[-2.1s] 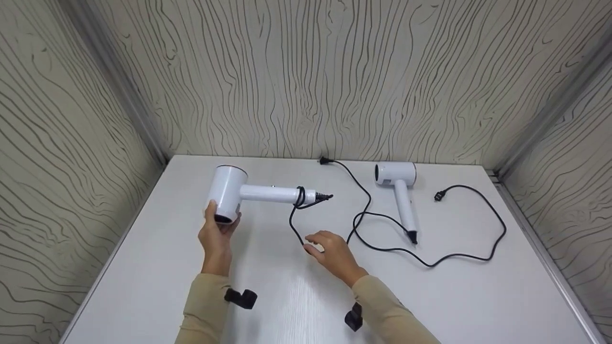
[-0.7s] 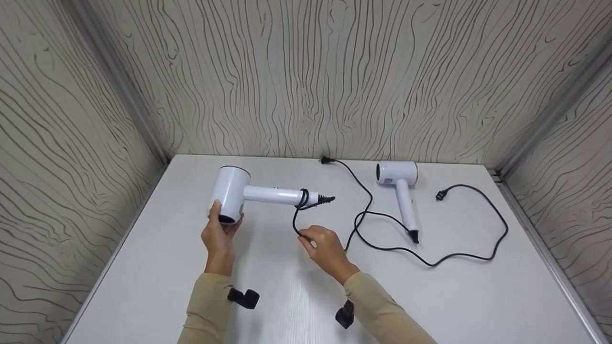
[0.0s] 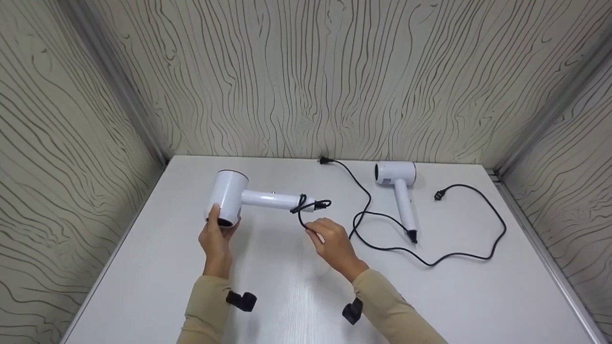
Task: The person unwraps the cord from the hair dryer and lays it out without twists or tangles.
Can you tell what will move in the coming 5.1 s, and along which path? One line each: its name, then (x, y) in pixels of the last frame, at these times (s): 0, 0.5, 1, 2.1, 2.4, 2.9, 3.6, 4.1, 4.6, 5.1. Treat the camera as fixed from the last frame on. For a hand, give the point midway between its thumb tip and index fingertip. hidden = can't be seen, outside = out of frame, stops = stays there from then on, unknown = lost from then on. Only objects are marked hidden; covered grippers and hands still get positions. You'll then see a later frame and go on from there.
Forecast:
white hair dryer with black cord: (251, 198) (251, 198) (249, 201) (247, 203) (245, 200) (241, 195) (242, 188) stops
left hand: (226, 216) (225, 215) (222, 216) (219, 216) (217, 214) (211, 212) (213, 207) stops
right hand: (312, 236) (318, 230) (326, 225) (338, 218) (336, 219) (323, 227) (305, 251) (297, 265) (294, 270) (296, 264)

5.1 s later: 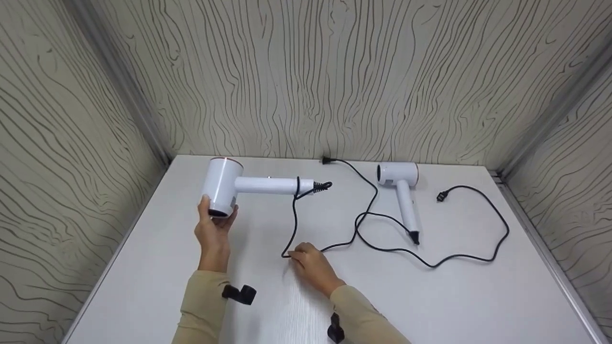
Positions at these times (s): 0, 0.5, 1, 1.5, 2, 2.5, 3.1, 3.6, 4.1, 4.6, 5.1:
right hand: (298, 264) (305, 260) (307, 249) (307, 241) (304, 240) (308, 236) (314, 228) (325, 218) (336, 215) (341, 216) (334, 224)

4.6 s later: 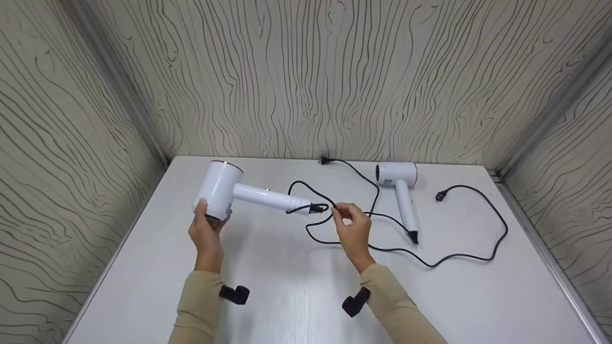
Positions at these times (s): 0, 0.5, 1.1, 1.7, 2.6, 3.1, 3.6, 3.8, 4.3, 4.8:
white hair dryer with black cord: (244, 192) (241, 189) (244, 181) (245, 175) (251, 179) (252, 181) (252, 185) (250, 185) (243, 189) (242, 193)
right hand: (340, 216) (333, 224) (314, 238) (307, 254) (312, 239) (313, 236) (314, 232) (316, 230) (322, 227) (327, 227)

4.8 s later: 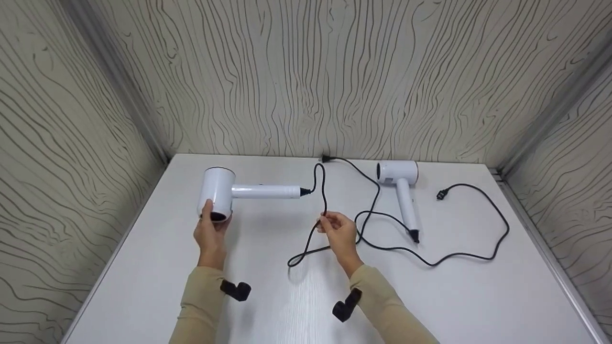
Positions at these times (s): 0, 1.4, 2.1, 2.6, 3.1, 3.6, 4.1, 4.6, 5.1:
white hair dryer with black cord: (242, 191) (238, 207) (238, 213) stops
left hand: (217, 211) (215, 225) (217, 228) (219, 227) (217, 230) (216, 231) (214, 234) (216, 239) (238, 239)
right hand: (328, 226) (335, 229) (336, 233) (335, 234) (335, 237) (334, 238) (333, 237) (329, 235) (328, 235)

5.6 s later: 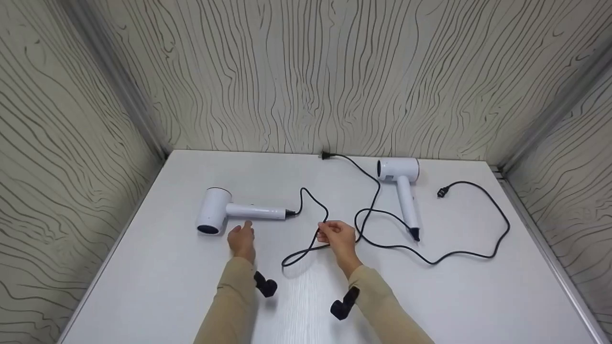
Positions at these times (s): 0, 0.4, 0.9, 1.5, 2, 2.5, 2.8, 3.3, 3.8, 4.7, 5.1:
white hair dryer with black cord: (235, 210) (235, 210) (235, 210) (236, 206) (235, 207) (237, 199) (240, 194) (240, 193) (243, 184) (237, 177) (234, 176)
left hand: (253, 233) (264, 223) (261, 220) (264, 221) (273, 224) (270, 224) (269, 225) (270, 229) (258, 225) (237, 228) (220, 229)
right hand: (327, 233) (326, 234) (326, 233) (323, 234) (321, 234) (319, 234) (318, 236) (311, 236) (302, 242) (298, 262) (323, 257)

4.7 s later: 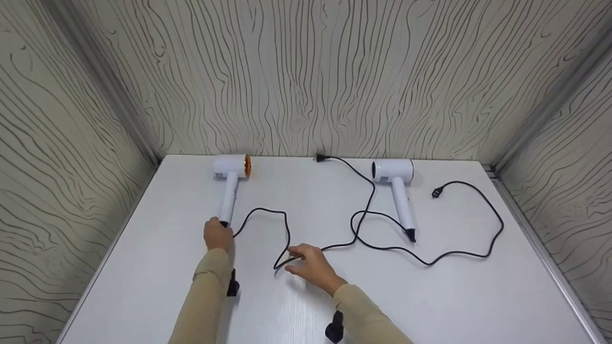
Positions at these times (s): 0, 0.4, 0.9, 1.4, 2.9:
left hand: (232, 233) (215, 235) (217, 241) (221, 240) (256, 260)
right hand: (294, 267) (320, 260) (335, 260) (312, 265) (321, 260)

